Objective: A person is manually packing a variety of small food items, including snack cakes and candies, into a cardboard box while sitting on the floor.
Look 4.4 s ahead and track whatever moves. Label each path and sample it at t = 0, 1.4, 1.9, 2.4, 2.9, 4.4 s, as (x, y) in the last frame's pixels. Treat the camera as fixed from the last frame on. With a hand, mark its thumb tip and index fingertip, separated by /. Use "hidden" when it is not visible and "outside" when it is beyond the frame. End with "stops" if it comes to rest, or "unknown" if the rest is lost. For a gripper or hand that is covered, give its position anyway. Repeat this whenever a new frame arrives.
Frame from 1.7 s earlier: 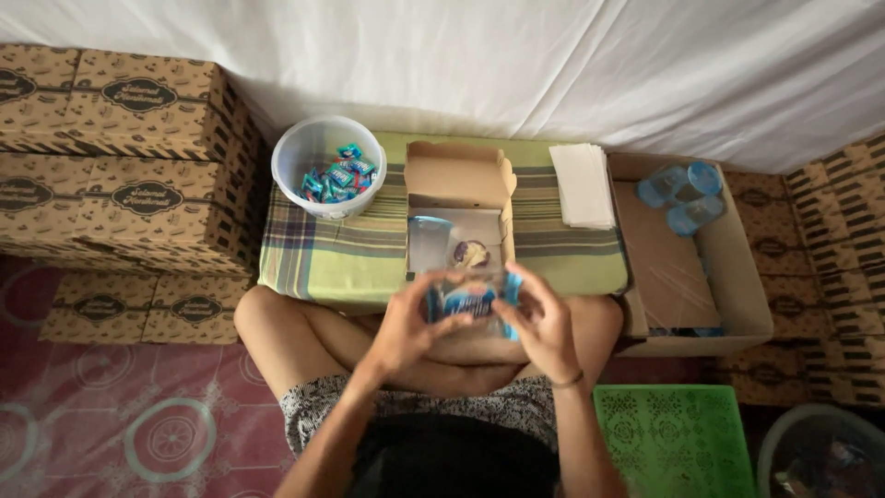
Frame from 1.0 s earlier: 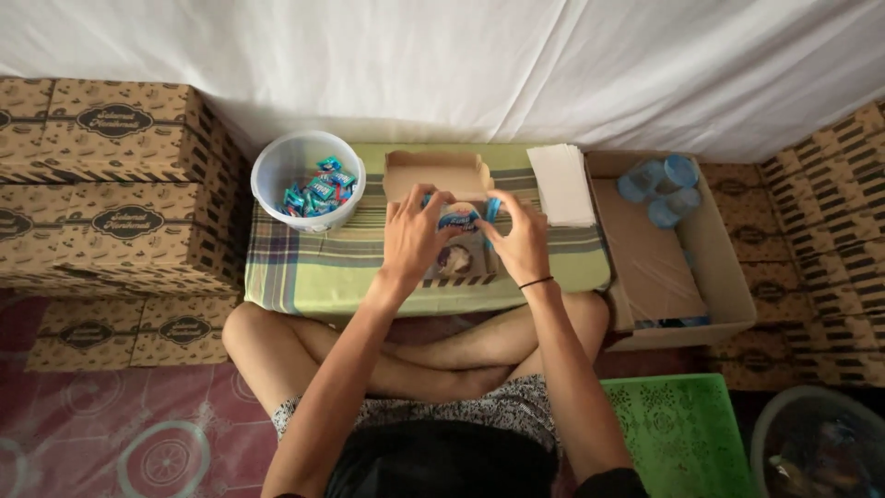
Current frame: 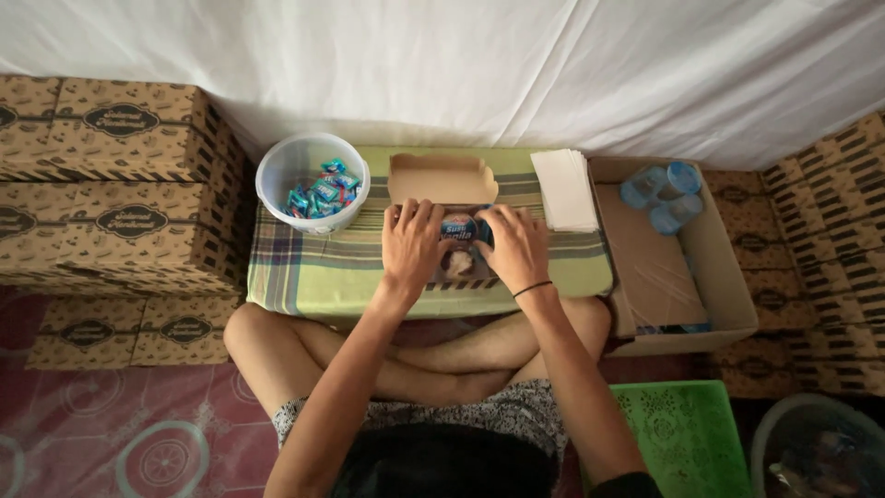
left hand: (452, 248)/(437, 219) (399, 250)/(391, 225) (380, 242)/(374, 235) (302, 164)/(302, 176) (297, 171)/(294, 174) (426, 312)/(442, 321)
right hand: (480, 246)/(480, 218) (503, 232)/(490, 218) (502, 246)/(503, 216) (495, 250)/(495, 232) (503, 251)/(500, 238) (472, 319)/(467, 317)

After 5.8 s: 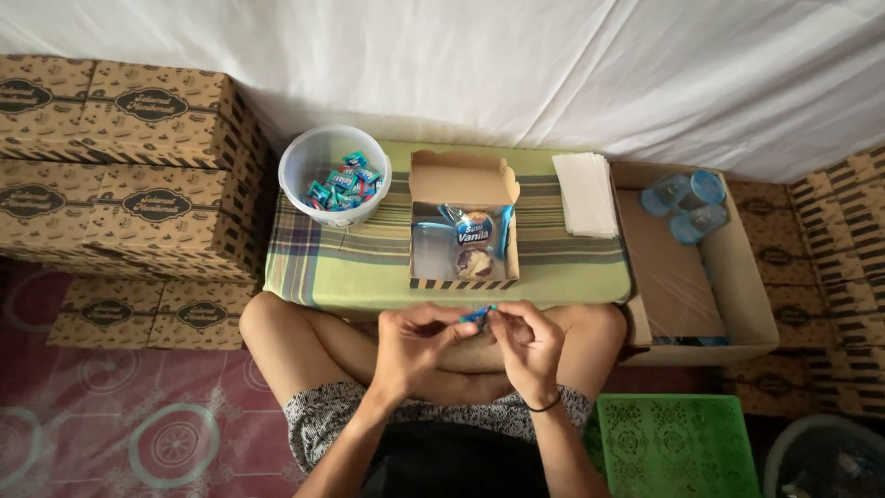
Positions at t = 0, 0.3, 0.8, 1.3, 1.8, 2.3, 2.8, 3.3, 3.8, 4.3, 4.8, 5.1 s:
small blue wrapped candy: (477, 317) (478, 315) (429, 241) hidden hidden hidden hidden hidden hidden hidden hidden hidden
left hand: (480, 325)/(470, 315) (474, 319)/(468, 309) (424, 246)/(426, 240) (429, 213)/(436, 210) (420, 203)/(408, 181) (410, 210)/(411, 187) (412, 265)/(412, 214) (417, 283)/(420, 248) (436, 289)/(427, 260) (469, 280)/(478, 264) (440, 277)/(443, 255) (432, 277)/(428, 258)
right hand: (491, 315)/(488, 310) (493, 316)/(492, 311) (488, 301)/(483, 286) (492, 300)/(485, 294) (535, 210)/(542, 192) (523, 213)/(525, 203) (524, 266)/(525, 216) (508, 286)/(518, 241) (504, 279)/(509, 245) (472, 280)/(473, 260) (498, 279)/(502, 260) (503, 287)/(508, 266)

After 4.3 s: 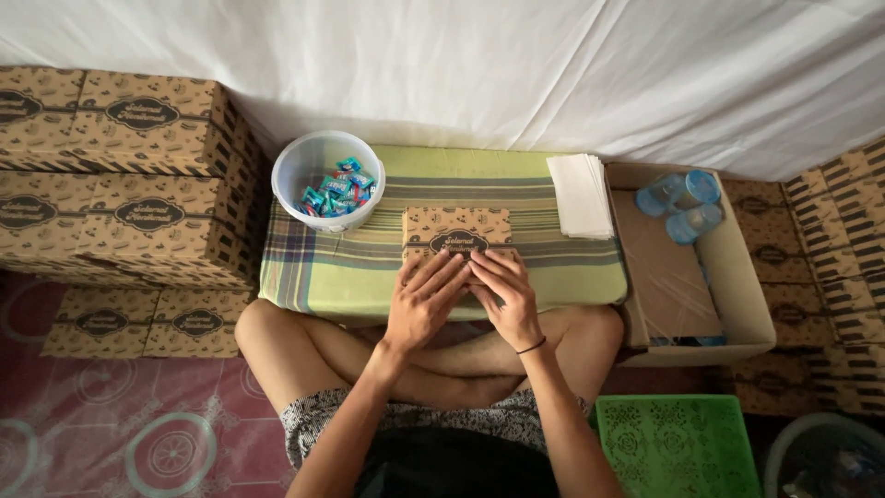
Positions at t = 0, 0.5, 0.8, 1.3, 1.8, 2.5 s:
left hand: (464, 284)/(473, 268) (435, 281)/(437, 259) (427, 281)/(422, 262) (449, 215)/(420, 183) (455, 199)/(452, 205) (459, 205)/(451, 204)
right hand: (467, 284)/(468, 263) (493, 282)/(496, 263) (498, 289)/(502, 269) (502, 207)/(511, 186) (475, 203)/(478, 194) (467, 206)/(474, 200)

